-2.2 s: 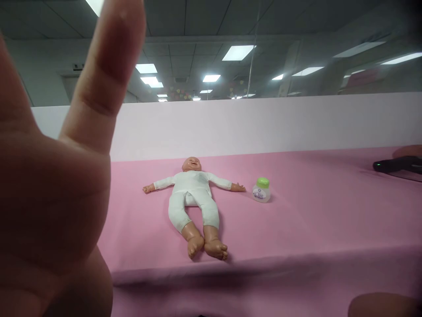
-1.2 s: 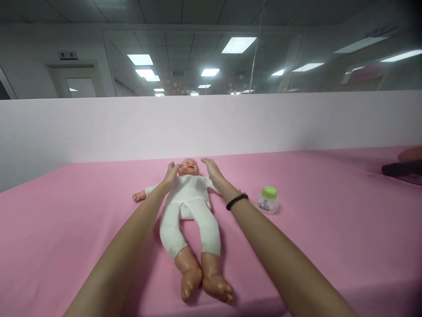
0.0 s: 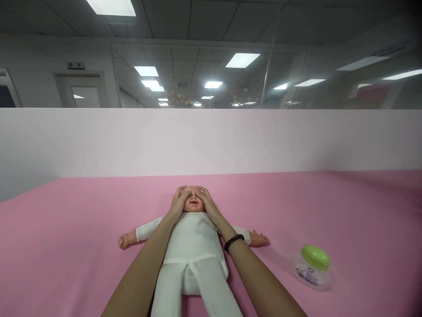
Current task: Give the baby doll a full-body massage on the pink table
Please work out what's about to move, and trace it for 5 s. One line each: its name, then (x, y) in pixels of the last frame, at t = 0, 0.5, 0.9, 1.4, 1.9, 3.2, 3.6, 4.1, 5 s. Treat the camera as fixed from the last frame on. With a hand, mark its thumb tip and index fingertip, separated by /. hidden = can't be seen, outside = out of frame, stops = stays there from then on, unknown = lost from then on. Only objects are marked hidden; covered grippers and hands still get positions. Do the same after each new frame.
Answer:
left hand: (189, 192)/(187, 187) (191, 192)/(188, 187) (190, 192)/(188, 187) (190, 192)/(188, 187) (191, 192)/(188, 187) (193, 210)/(183, 186) (193, 208)/(184, 186) stops

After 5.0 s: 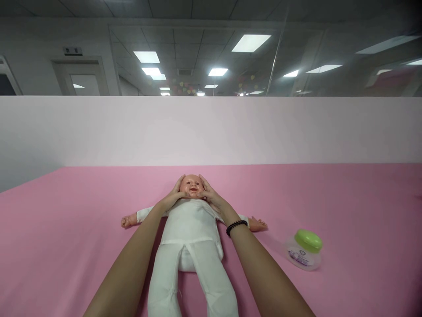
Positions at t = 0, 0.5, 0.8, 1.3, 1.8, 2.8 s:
clear jar with green lid: (305, 250) (305, 250) (305, 250) (305, 250) (305, 250) (233, 257)
left hand: (190, 194)/(184, 175) (190, 195)/(184, 176) (191, 194)/(183, 176) (179, 202)/(175, 196) (145, 212)/(142, 204) unknown
right hand: (198, 182)/(196, 179) (198, 182)/(196, 179) (196, 193)/(199, 176) (204, 200)/(207, 204) (274, 210)/(275, 197) (220, 211)/(217, 217)

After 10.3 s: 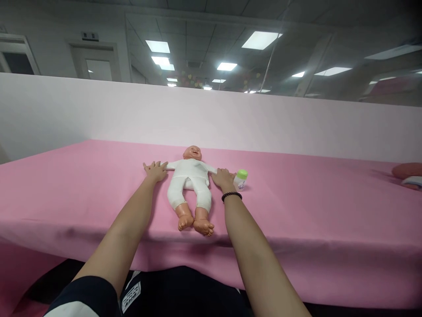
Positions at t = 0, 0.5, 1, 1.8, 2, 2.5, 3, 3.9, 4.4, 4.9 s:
left hand: (166, 170)/(166, 163) (155, 162)/(152, 159) (165, 158)/(159, 154) unknown
right hand: (212, 172)/(217, 172) (228, 171)/(229, 165) (222, 158)/(230, 151) unknown

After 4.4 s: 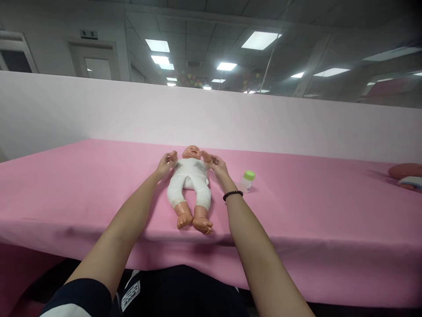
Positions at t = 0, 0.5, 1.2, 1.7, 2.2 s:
right hand: (207, 163)/(207, 156) (217, 159)/(221, 156) unknown

